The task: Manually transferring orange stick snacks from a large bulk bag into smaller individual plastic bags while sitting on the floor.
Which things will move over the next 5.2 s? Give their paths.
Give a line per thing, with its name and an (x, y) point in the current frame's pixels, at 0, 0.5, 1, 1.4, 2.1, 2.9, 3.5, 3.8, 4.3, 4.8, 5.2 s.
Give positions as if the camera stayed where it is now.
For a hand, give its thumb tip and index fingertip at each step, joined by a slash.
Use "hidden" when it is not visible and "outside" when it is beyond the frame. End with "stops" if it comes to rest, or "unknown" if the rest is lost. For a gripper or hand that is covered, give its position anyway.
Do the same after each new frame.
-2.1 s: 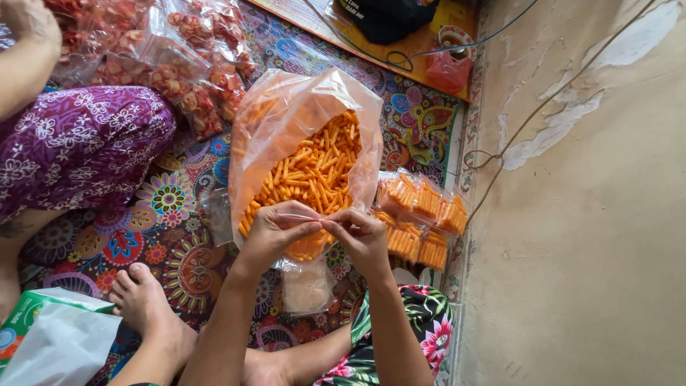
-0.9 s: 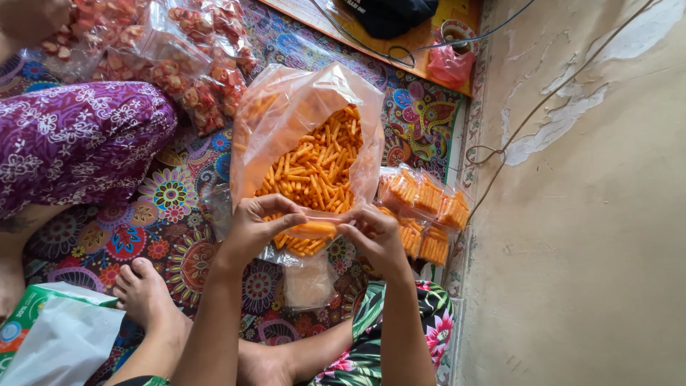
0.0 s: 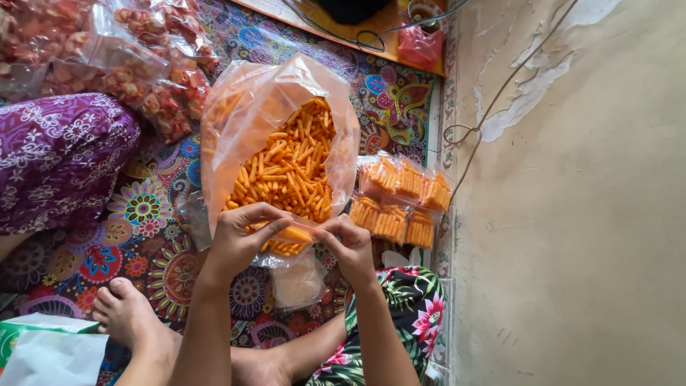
small clear bag of orange sticks: (292, 233) (316, 248) (432, 225) (419, 227) stops
small clear zip bag: (297, 282) (297, 282) (297, 282) (297, 282) (298, 281) (287, 251) (280, 212) (289, 202) (286, 208) (290, 211) (280, 219)
left hand: (289, 223)/(289, 224) (312, 230)/(317, 233) (278, 207)/(281, 179) (257, 202)/(257, 174) (245, 202)/(246, 177) (285, 250)/(291, 218) (271, 203)/(262, 184) (289, 218)/(289, 222) (279, 225)/(286, 231) (284, 224)/(286, 229) (280, 220)/(281, 222)
right hand: (315, 233)/(314, 236) (318, 261)/(319, 253) (450, 230)/(450, 226) (386, 225)/(390, 213) (308, 256)/(309, 253) (311, 248)/(316, 246) (304, 212)/(302, 212) (293, 220)/(293, 220) (285, 232)/(288, 233) (287, 229)/(286, 228) (286, 221)/(279, 213)

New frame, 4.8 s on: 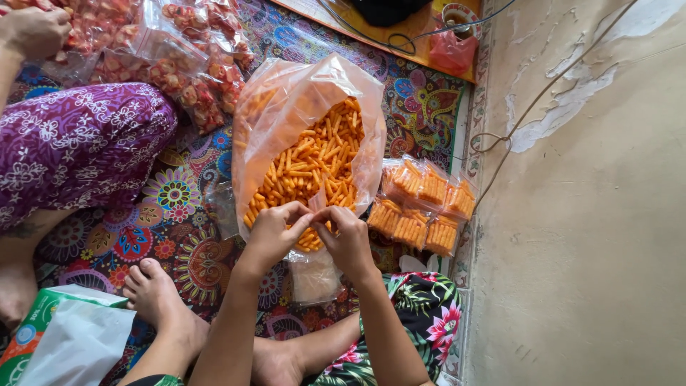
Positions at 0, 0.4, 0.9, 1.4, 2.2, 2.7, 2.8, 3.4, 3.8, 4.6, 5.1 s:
small clear zip bag: (316, 206) (305, 214) (302, 209) (311, 205) (318, 199) (313, 200) (314, 206) (310, 213) (304, 214) (308, 273) (315, 275)
left hand: (312, 218)/(313, 223) (308, 214)/(309, 216) (309, 218)/(308, 218) (311, 218)/(310, 220) (316, 222)/(316, 217) (320, 220)/(318, 221) (317, 223)/(316, 224) (313, 227)/(310, 229) (304, 227)/(298, 231) (317, 251)/(320, 271) (316, 246)/(332, 258)
right hand: (314, 223)/(314, 223) (314, 216)/(309, 207) (310, 221)/(314, 210) (314, 224)/(317, 211) (322, 219)/(325, 212) (322, 218)/(326, 216) (321, 221)/(326, 218) (322, 222)/(314, 216) (320, 221)/(310, 217) (318, 279)/(335, 270) (324, 283)/(351, 269)

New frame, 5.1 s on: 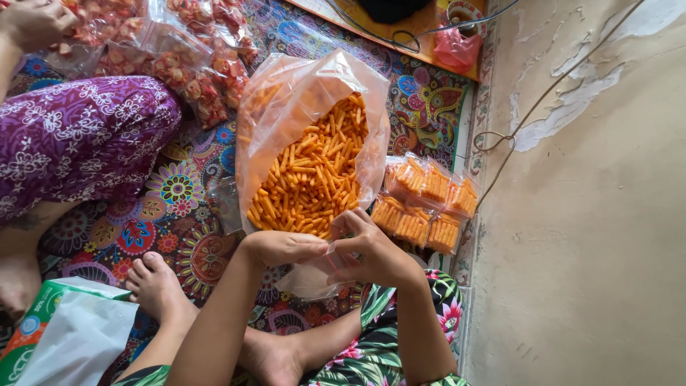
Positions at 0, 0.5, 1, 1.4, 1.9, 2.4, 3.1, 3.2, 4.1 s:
small clear zip bag: (313, 272) (311, 265) (302, 249) (222, 217) (217, 218) (219, 220) (250, 210) (266, 197) (248, 200)
left hand: (315, 244)/(331, 256) (326, 247)/(332, 262) (313, 229)/(329, 238) (203, 195)/(242, 181) (197, 196)/(246, 182) (194, 199)/(246, 184) (234, 184)/(277, 178) (257, 167)/(298, 173) (266, 155)/(284, 181)
right hand: (322, 281)/(349, 267) (325, 272)/(343, 264) (330, 239)/(326, 226) (278, 178)/(281, 161) (260, 211)/(264, 188) (295, 180)/(297, 168) (287, 180)/(282, 180) (302, 181)/(290, 184) (262, 238)/(278, 208)

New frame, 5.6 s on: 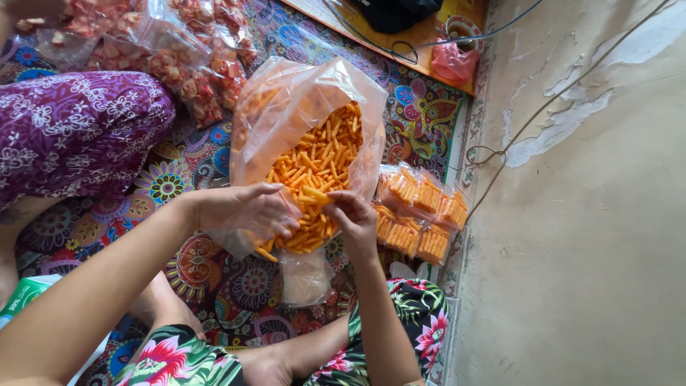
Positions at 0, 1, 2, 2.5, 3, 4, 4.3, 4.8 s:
small clear zip bag: (255, 223) (280, 213) (270, 194) (253, 192) (251, 191) (259, 215) (269, 221) (269, 228)
few orange snack sticks: (315, 196) (276, 221) (266, 206) (256, 204) (254, 204) (255, 224) (258, 234) (259, 244)
few orange snack sticks: hidden hidden hidden hidden hidden (312, 202) (293, 206) (285, 219)
left hand: (279, 182)/(296, 214) (310, 178)/(322, 197) (302, 157)/(316, 185) (267, 137)/(287, 173) (264, 138)/(285, 172) (293, 184)/(302, 208) (299, 185)/(313, 209) (295, 186)/(310, 218)
right hand: (325, 207)/(328, 193) (350, 190)/(308, 205) (388, 174)/(333, 167) (294, 194)/(295, 187) (293, 194)/(295, 189) (329, 205)/(328, 200) (313, 206)/(311, 199) (304, 218)/(305, 211)

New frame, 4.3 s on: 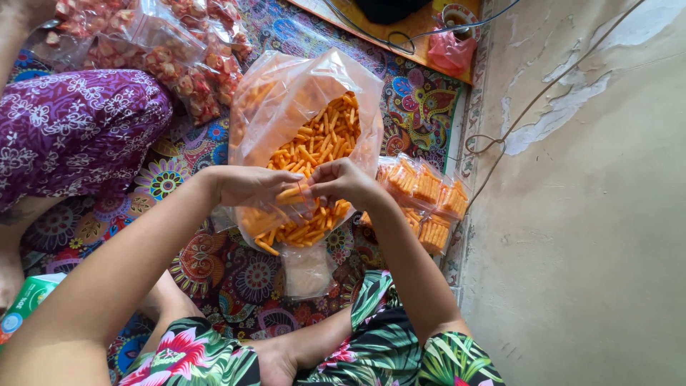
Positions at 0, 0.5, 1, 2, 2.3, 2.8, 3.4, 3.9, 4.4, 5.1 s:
small clear zip bag: (270, 209) (270, 216) (274, 212) (280, 207) (272, 201) (253, 191) (252, 194) (254, 200) (279, 214) (285, 210)
few orange snack sticks: (293, 194) (285, 207) (285, 200) (273, 215) (265, 208) (249, 197) (247, 203) (250, 207) hidden hidden
few orange snack sticks: hidden hidden hidden hidden hidden hidden (325, 187) (314, 174) (296, 199) (280, 210)
left hand: (299, 173)/(313, 196) (295, 174)/(310, 206) (299, 169)/(314, 198) (300, 164)/(317, 198) (289, 150)/(303, 188) (261, 134)/(287, 166) (264, 140)/(289, 175) (273, 150)/(293, 188) (304, 169)/(319, 198) (306, 167)/(321, 201)
right hand: (312, 194)/(310, 187) (304, 206)/(305, 198) (309, 200)/(308, 194) (319, 171)/(293, 168) (353, 152)/(313, 160) (280, 249)/(279, 242) (323, 190)/(320, 183) (324, 184)/(327, 172) (317, 199)/(312, 192) (329, 183)/(303, 170)

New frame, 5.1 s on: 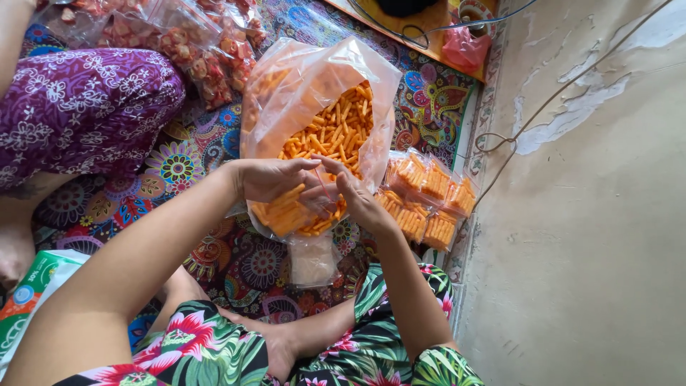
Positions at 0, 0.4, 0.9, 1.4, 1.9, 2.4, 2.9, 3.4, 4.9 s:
small clear zip bag: (293, 202) (292, 203) (290, 202) (269, 187) (269, 189) (288, 204) (294, 203) (311, 183) (299, 198)
orange snack stick: hidden hidden hidden hidden (335, 192) (296, 183) (285, 193) hidden hidden
left hand: (314, 159)/(328, 194) (315, 161)/(323, 193) (309, 156)/(316, 185) (288, 136)/(304, 174) (288, 136)/(305, 176) (313, 157)/(328, 188) (318, 155)/(315, 186) (295, 161)/(314, 161) (288, 173)/(298, 175)
right hand: (338, 176)/(312, 163) (341, 172)/(310, 149) (335, 172)/(300, 150) (320, 190)/(318, 185) (327, 193)/(327, 190) (312, 179)/(312, 170) (333, 169)/(315, 149) (349, 170)/(335, 171) (319, 206)/(317, 187)

